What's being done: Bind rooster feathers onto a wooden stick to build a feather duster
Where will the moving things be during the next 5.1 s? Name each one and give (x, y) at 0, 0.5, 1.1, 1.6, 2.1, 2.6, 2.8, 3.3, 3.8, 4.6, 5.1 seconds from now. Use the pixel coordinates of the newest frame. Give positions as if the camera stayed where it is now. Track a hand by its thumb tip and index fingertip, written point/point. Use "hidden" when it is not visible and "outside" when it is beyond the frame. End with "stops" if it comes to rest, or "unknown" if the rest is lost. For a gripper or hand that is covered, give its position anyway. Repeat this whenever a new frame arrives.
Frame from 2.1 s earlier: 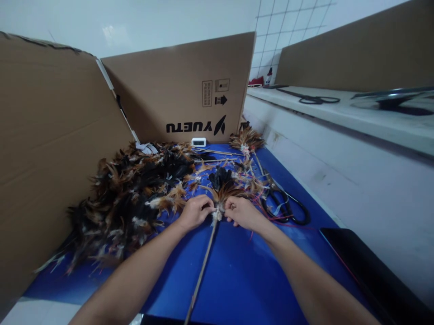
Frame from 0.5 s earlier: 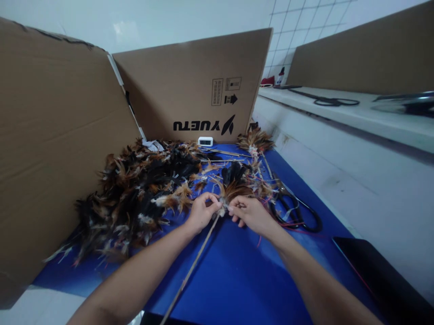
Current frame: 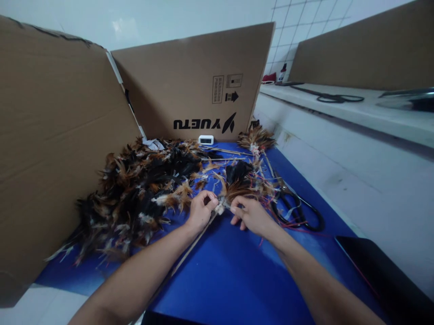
left hand: (217, 201)/(215, 202) (217, 200)/(214, 201) (219, 200)/(216, 201) (224, 204)/(221, 205) (224, 209)/(223, 210) stops
right hand: (232, 209)/(233, 213) (230, 210)/(231, 212) (230, 208)/(232, 210) (232, 210)/(234, 211) (231, 211)/(232, 213) (230, 210)/(230, 213) (230, 209)/(230, 213) (227, 208)/(225, 212) (230, 209)/(221, 206) (237, 209)/(230, 206) (228, 207)/(225, 211)

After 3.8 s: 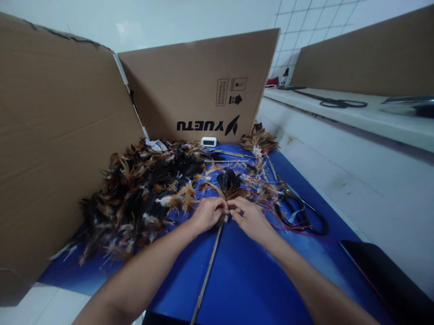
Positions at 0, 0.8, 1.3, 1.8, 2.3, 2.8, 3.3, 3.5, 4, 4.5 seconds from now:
right hand: (234, 211)/(225, 207) (242, 211)/(234, 208) (233, 209)/(229, 213) (233, 211)/(231, 216) (231, 214)/(229, 219) (232, 210)/(229, 215) (233, 209)/(229, 207) (234, 209)/(228, 206) (233, 208)/(230, 204) (232, 208)/(234, 204)

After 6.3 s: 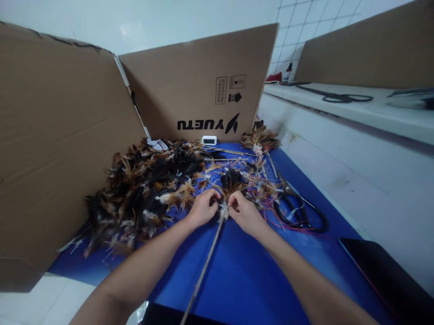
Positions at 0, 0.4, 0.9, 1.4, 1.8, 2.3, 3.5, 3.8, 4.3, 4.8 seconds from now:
wooden stick with bound feathers: (223, 213) (223, 214) (214, 196) (211, 185) (208, 184) (202, 189) (216, 204) stops
brown rooster feather: hidden hidden hidden hidden hidden hidden hidden (122, 254) (95, 256) (189, 193)
left hand: (216, 203)/(221, 200) (226, 221)/(219, 212) (218, 198)/(215, 204) (214, 180)/(217, 183) (199, 176)/(210, 179) (204, 181)/(212, 183) (218, 197)/(225, 207) (218, 198)/(222, 203) (213, 192)/(223, 200) (215, 193)/(221, 201)
right hand: (232, 208)/(231, 205) (233, 207)/(229, 200) (248, 190)/(246, 191) (206, 233)/(207, 240) (204, 233)/(208, 239) (197, 242)/(206, 246) (144, 238)/(141, 242) (126, 271)/(136, 264) (107, 265)/(108, 267) (188, 212)/(194, 199)

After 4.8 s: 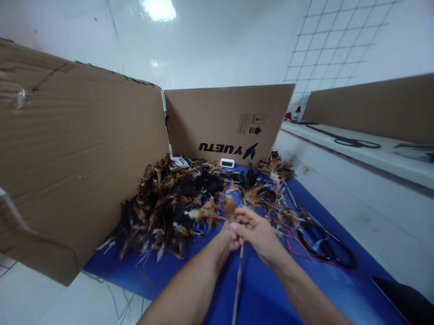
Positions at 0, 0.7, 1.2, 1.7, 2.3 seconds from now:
brown rooster feather: (229, 208) (266, 199) (263, 202) (261, 202) (258, 203)
left hand: (245, 213)/(250, 221) (242, 208)/(246, 215) (251, 212)/(246, 216) (255, 214)/(256, 220) (257, 213)/(259, 226)
right hand: (231, 225)/(232, 214) (264, 207)/(263, 212) (256, 210)/(257, 216) (255, 211)/(255, 218) (252, 212)/(256, 218)

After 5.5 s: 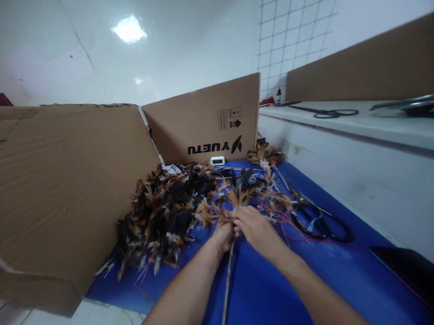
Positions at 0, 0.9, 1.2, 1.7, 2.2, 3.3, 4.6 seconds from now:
brown rooster feather: (221, 215) (246, 203) (244, 202) (243, 202) (242, 202) hidden hidden
left hand: (240, 216)/(239, 220) (239, 211)/(243, 218) (241, 212)/(244, 217) (241, 213)/(243, 219) (242, 213)/(242, 220) (247, 214)/(248, 224) (244, 215)/(248, 221)
right hand: (238, 220)/(231, 219) (243, 212)/(249, 218) (242, 211)/(248, 217) (241, 212)/(246, 216) (240, 214)/(245, 214) (242, 211)/(245, 215) (245, 216)/(240, 217)

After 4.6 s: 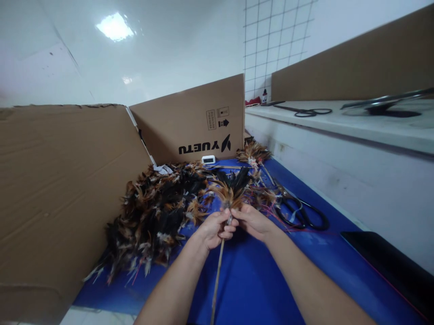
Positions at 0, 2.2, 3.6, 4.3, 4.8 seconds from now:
wooden stick with bound feathers: (229, 218) (231, 223) (227, 218) (227, 217) (222, 211)
dark brown rooster feather: hidden (196, 193) (231, 200) (230, 199) hidden
left hand: (231, 210)/(235, 216) (237, 218)/(235, 222) (230, 210)/(235, 219) (232, 209)/(235, 219) (228, 205)/(228, 215)
right hand: (232, 212)/(227, 213) (202, 193)/(201, 194) (230, 206)/(235, 208) (232, 205)/(237, 208) (231, 202)/(233, 215)

